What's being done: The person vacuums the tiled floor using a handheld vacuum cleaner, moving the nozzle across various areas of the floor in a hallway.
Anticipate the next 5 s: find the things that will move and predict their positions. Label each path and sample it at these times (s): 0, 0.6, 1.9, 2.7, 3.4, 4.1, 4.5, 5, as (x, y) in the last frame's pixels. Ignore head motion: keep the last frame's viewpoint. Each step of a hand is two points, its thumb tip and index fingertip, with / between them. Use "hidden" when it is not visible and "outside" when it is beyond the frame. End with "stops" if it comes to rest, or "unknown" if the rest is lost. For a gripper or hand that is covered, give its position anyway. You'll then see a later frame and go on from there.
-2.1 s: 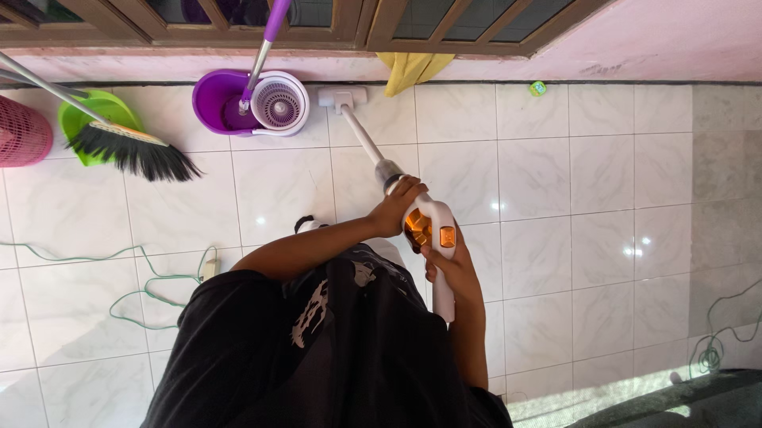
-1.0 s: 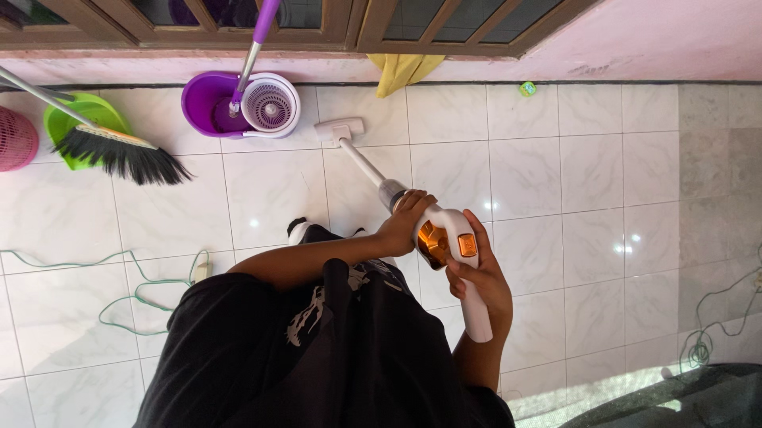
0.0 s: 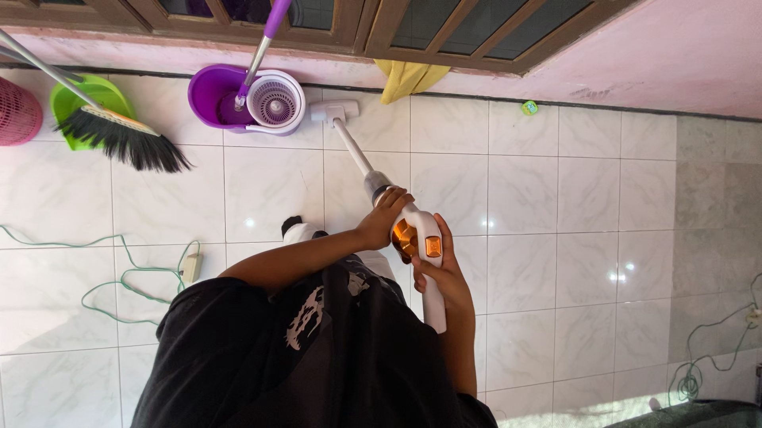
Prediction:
white and orange stick vacuum cleaner: (385, 194) (425, 209) (231, 358) (272, 351) (269, 356) (184, 364) (248, 381) (321, 387)
left hand: (392, 237)/(413, 197) (430, 247)/(452, 209) (285, 366)/(265, 324) (327, 350)/(298, 317) (334, 353)/(297, 326) (249, 355)/(210, 331) (311, 363)/(272, 341) (375, 374)/(349, 343)
right hand: (412, 259)/(435, 215) (439, 268)/(475, 225) outside/(268, 359) (338, 401)/(318, 348) (335, 414)/(315, 353) (236, 423)/(216, 361) outside/(287, 381) outside/(381, 379)

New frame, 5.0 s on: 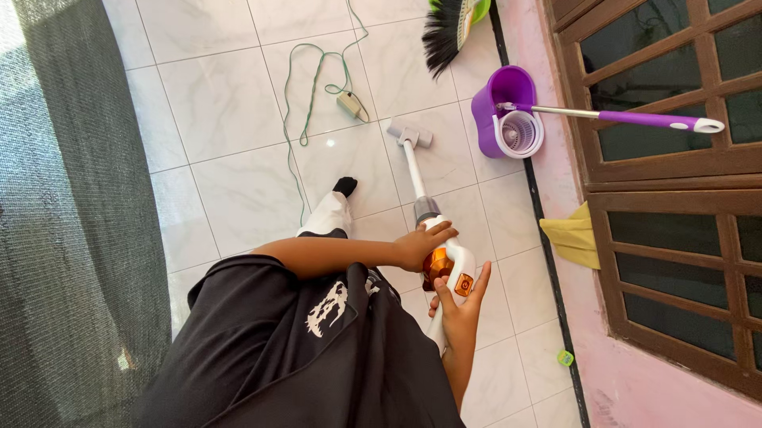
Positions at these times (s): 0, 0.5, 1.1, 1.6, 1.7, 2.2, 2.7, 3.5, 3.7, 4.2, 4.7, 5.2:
white and orange stick vacuum cleaner: (429, 216) (436, 171) (431, 111) (415, 162) (411, 184) (423, 245) (457, 205) (463, 199) (440, 245) (401, 345) (450, 344) (525, 317)
left hand: (421, 269)/(456, 233) (419, 227)/(453, 190) (413, 168)/(446, 134) (401, 223)/(433, 189) (399, 246)/(432, 211) (402, 299)/(443, 273) (417, 254)/(459, 231) (407, 247)/(455, 229) (380, 289)/(430, 278) (336, 347)/(385, 371) (382, 338)/(426, 357) (460, 302)/(504, 319)
right hand: (438, 280)/(490, 263) (433, 226)/(471, 203) (417, 160)/(458, 139) (406, 229)/(448, 207) (405, 251)/(449, 229) (412, 314)/(453, 301) (434, 261)/(471, 250) (428, 246)/(464, 247) (402, 303)/(436, 306) (343, 374)/(375, 403) (401, 355)/(429, 384) (493, 315)/(521, 337)

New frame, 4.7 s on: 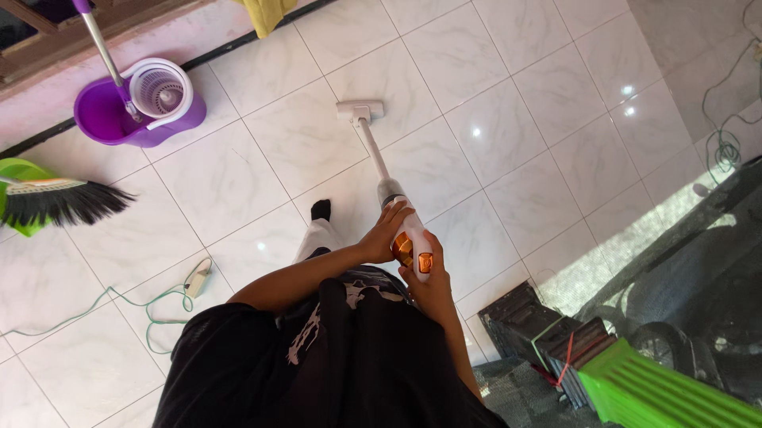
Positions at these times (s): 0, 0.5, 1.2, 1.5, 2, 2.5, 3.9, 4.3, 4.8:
white and orange stick vacuum cleaner: (392, 196) (351, 106) (405, 126) (411, 123) (366, 108) (311, 101) (463, 178) (480, 100) (487, 118)
left hand: (403, 255)/(413, 209) (355, 170)/(363, 118) (443, 180)/(435, 128) (455, 170)/(447, 120) (408, 162)/(398, 115) (351, 160)/(343, 117) (460, 243)/(487, 203) (454, 150)/(476, 94) (467, 166)/(490, 107)
right hand: (402, 269)/(428, 231) (349, 164)/(367, 125) (466, 169)/(465, 125) (476, 162)/(469, 124) (420, 154)/(414, 112) (355, 163)/(351, 122) (486, 247)/(515, 210) (488, 172)/(532, 115) (504, 181)/(528, 146)

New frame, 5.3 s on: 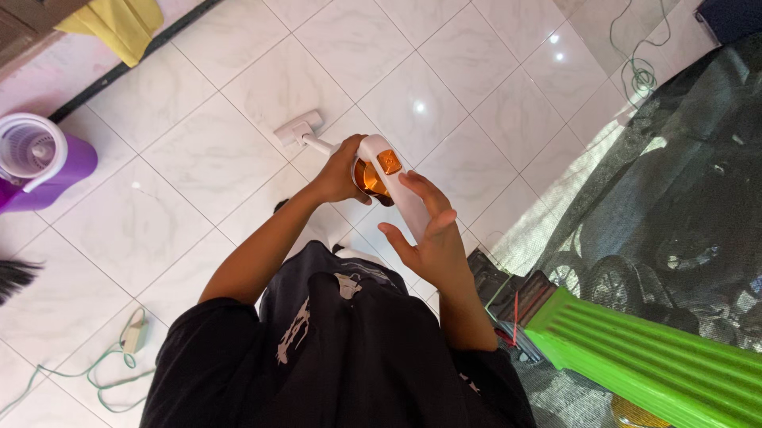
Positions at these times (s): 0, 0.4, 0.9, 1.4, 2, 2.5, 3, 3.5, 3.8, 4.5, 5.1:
white and orange stick vacuum cleaner: (367, 164) (370, 172) (305, 113) (282, 85) (357, 151) (290, 142) (196, 108) (260, 156) (340, 205) (352, 129) (329, 80)
left hand: (369, 204)/(370, 138) (372, 212)/(373, 148) (324, 172)/(330, 115) (305, 146)/(304, 90) (406, 190)/(381, 140) (346, 183)/(315, 137) (261, 167)/(218, 120) (324, 214)/(284, 161) (387, 260)/(361, 199) (374, 205)/(367, 144) (332, 164)/(334, 104)
right hand: (378, 223)/(449, 190) (393, 236)/(430, 179) (347, 195)/(355, 145) (332, 166)/(330, 116) (453, 202)/(440, 150) (377, 199)/(368, 150) (270, 179)/(263, 125) (333, 228)/(340, 178) (382, 287)/(410, 236) (368, 222)/(403, 176) (326, 177)/(359, 135)

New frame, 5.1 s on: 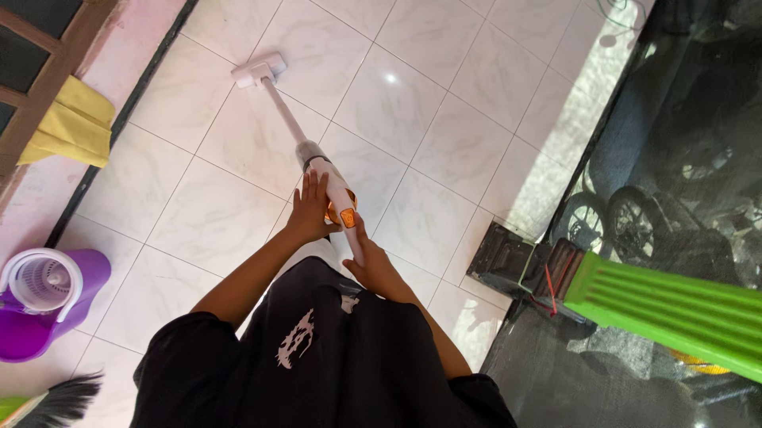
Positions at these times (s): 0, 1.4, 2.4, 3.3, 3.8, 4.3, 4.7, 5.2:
white and orange stick vacuum cleaner: (313, 159) (426, 227) (396, 240) (461, 318) (476, 238) (498, 220) (546, 169) (555, 128)
left hand: (341, 230)/(324, 173) (414, 297)/(434, 242) (371, 291)/(387, 238) (414, 360)/(444, 312) (431, 276)/(461, 237) (459, 263)/(502, 235) (510, 214)/(551, 185) (525, 176)/(556, 143)
right hand: (345, 264)/(362, 211) (413, 334)/(458, 295) (393, 346)/(435, 313) (424, 416)/(477, 409) (437, 317)/(486, 307) (481, 306)/(536, 288) (546, 246)/(595, 223) (576, 209)/(608, 176)

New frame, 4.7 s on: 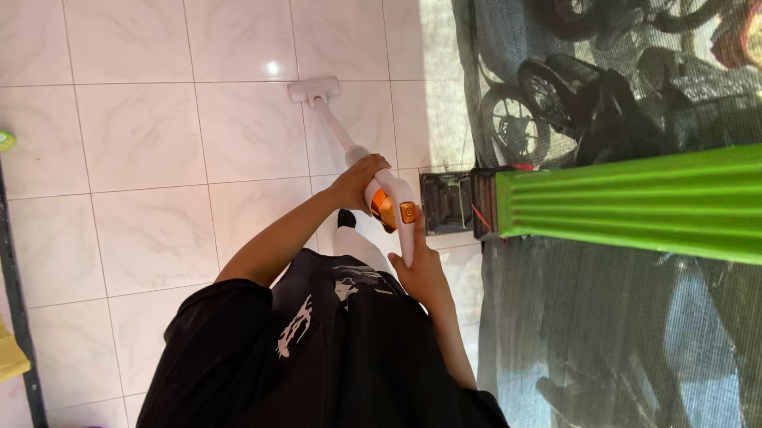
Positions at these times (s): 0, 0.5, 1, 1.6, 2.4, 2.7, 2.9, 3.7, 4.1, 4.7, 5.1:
white and orange stick vacuum cleaner: (363, 165) (356, 110) (303, 187) (202, 354) (75, 322) (71, 321) (56, 341) (90, 364) (94, 386) outside outside
left hand: (372, 214)/(389, 167) (373, 161)/(379, 113) (358, 197)/(328, 162) (274, 317)/(224, 309) (169, 279)/(96, 276) (159, 273)/(83, 283) (150, 287)/(66, 300) (143, 346)/(61, 359) (143, 366)/(60, 384) (119, 389)/outside (154, 416)/outside
right hand: (391, 256)/(423, 206) (409, 191)/(423, 138) (402, 228)/(378, 168) (307, 367)/(256, 330) (168, 291)/(92, 274) (162, 297)/(75, 278) (132, 316)/(40, 299) outside outside (53, 406)/outside outside

